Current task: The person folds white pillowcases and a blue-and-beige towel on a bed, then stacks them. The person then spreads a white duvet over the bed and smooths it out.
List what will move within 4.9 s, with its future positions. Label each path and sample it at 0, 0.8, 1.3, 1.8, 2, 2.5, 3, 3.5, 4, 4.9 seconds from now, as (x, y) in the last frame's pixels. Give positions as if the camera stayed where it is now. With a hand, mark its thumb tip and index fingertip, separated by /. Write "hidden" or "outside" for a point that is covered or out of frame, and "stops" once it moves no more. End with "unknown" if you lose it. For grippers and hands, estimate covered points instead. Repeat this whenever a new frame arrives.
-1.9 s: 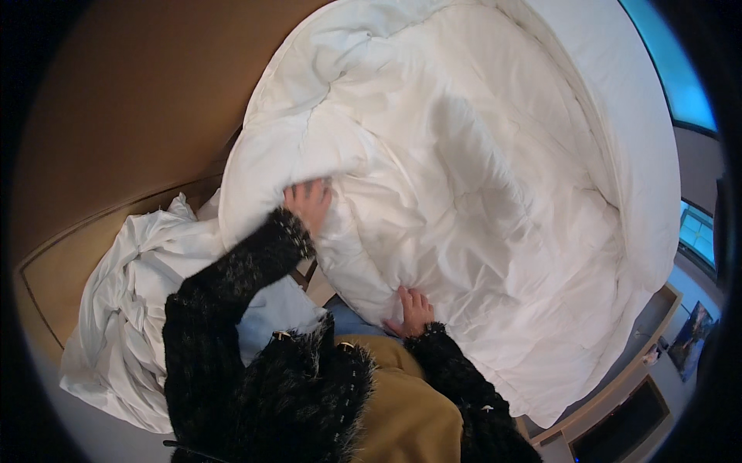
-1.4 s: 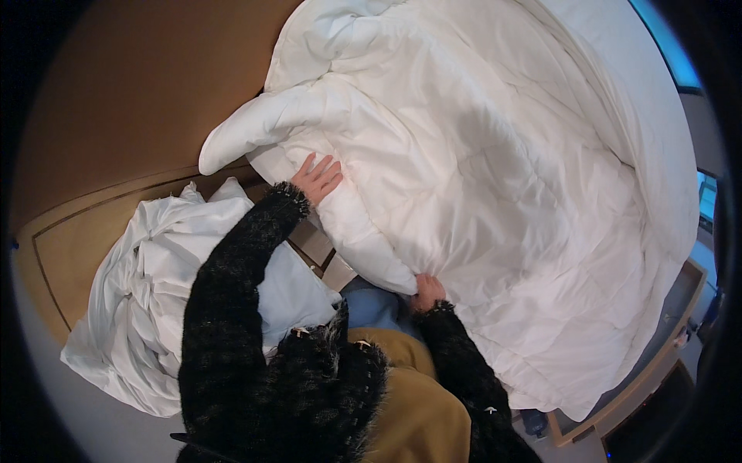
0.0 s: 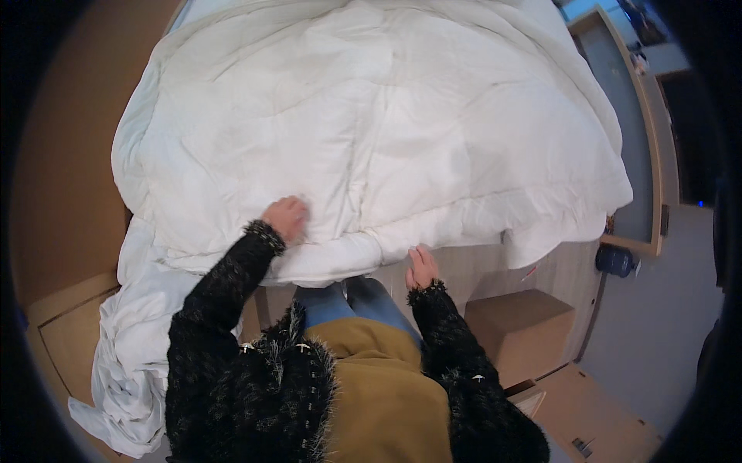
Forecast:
white quilted duvet: (365, 133) (387, 139) (388, 146) (420, 148) (448, 149) (473, 144) (503, 146) (490, 129) (522, 134) (535, 143)
left hand: (301, 225)/(304, 214) (347, 262)/(348, 257) (368, 246)/(377, 234) (442, 252)/(459, 221) (460, 247)/(481, 222) (472, 242)/(481, 225) (507, 212)/(520, 197) (418, 203)/(416, 195) (561, 208)/(579, 192) (569, 213)/(569, 209)
right hand: (412, 268)/(412, 249) (428, 262)/(443, 247) (473, 225)/(502, 221) (481, 228)/(486, 224) (464, 254)/(468, 249) (503, 248)/(513, 249) (546, 252)/(550, 247) (528, 250)/(531, 245) (556, 227)/(559, 214) (565, 203)/(563, 201)

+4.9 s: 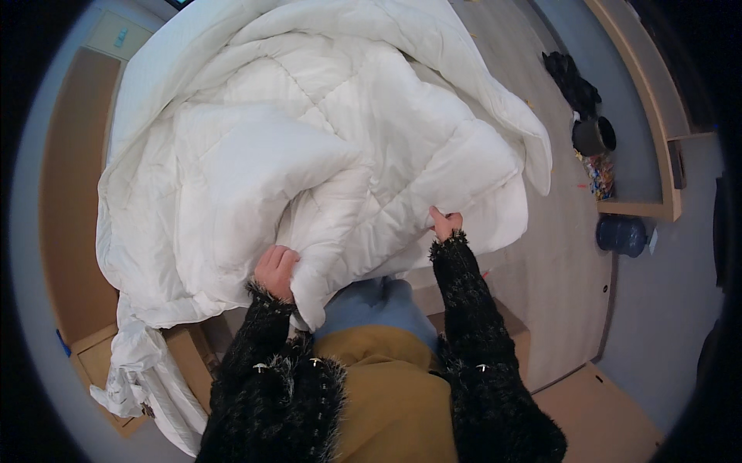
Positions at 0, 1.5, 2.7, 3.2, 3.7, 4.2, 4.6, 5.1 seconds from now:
white quilted duvet: (313, 162) (398, 95) (319, 168) (319, 168) (367, 159) (367, 155) (361, 148) (388, 123)
left hand: (295, 260)/(290, 256) (464, 137)/(449, 98) (423, 258)/(412, 243) (429, 248)/(426, 231) (501, 212)/(488, 194) (489, 239)/(483, 231) (493, 230)/(487, 229) (536, 130)/(523, 102)
right hand: (430, 206)/(442, 201) (446, 170)/(442, 124) (504, 196)/(509, 182) (494, 161)/(491, 149) (543, 149)/(527, 147) (533, 189)/(526, 174) (537, 190)/(534, 185) (531, 174)/(524, 173)

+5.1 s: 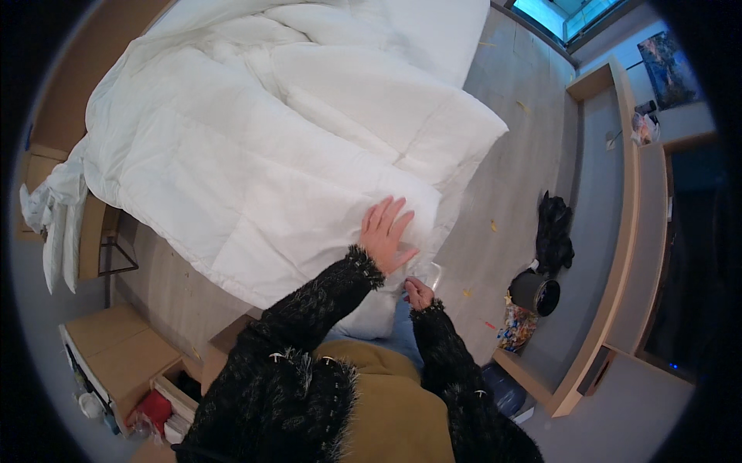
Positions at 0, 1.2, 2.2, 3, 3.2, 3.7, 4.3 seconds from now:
white quilted duvet: (290, 156) (331, 126) (298, 120) (384, 23) (376, 27) (346, 82) (330, 81)
left hand: (408, 247)/(407, 212) (447, 199)/(444, 165) (359, 196)/(359, 191) (439, 107)/(437, 93) (459, 91)/(456, 82) (438, 136)/(411, 122) (443, 65)/(437, 59)
right hand: (406, 282)/(403, 277) (460, 183)/(473, 162) (425, 154)/(432, 145) outside outside (451, 86)/(441, 58) (474, 17)/(474, 19)

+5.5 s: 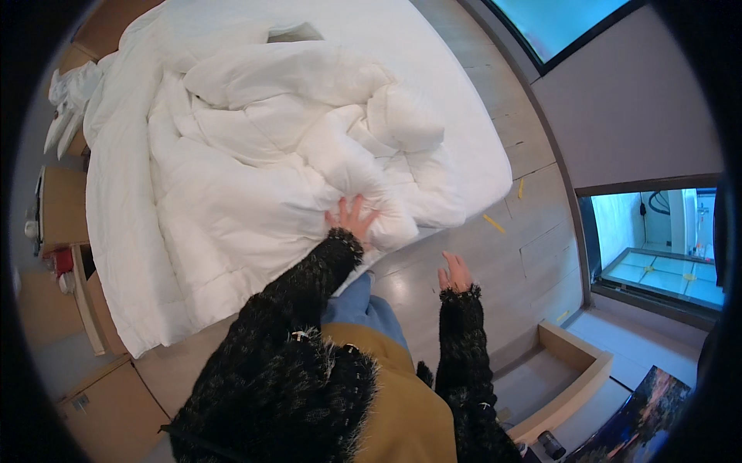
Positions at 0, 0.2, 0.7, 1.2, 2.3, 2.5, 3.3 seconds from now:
white quilted duvet: (255, 174) (261, 170) (271, 157) (318, 140) (330, 127) (316, 136) (318, 74)
left hand: (374, 249)/(377, 212) (364, 231)/(367, 211) (351, 236)/(351, 225) (414, 212)/(409, 189) (474, 148)/(452, 136) (456, 116)/(428, 109) (497, 111)/(483, 104)
right hand: (442, 269)/(446, 252) (447, 263)/(459, 240) (439, 234)/(439, 212) (510, 178)/(513, 167) (522, 161)/(514, 152) (510, 138)/(500, 132) (418, 64)/(407, 55)

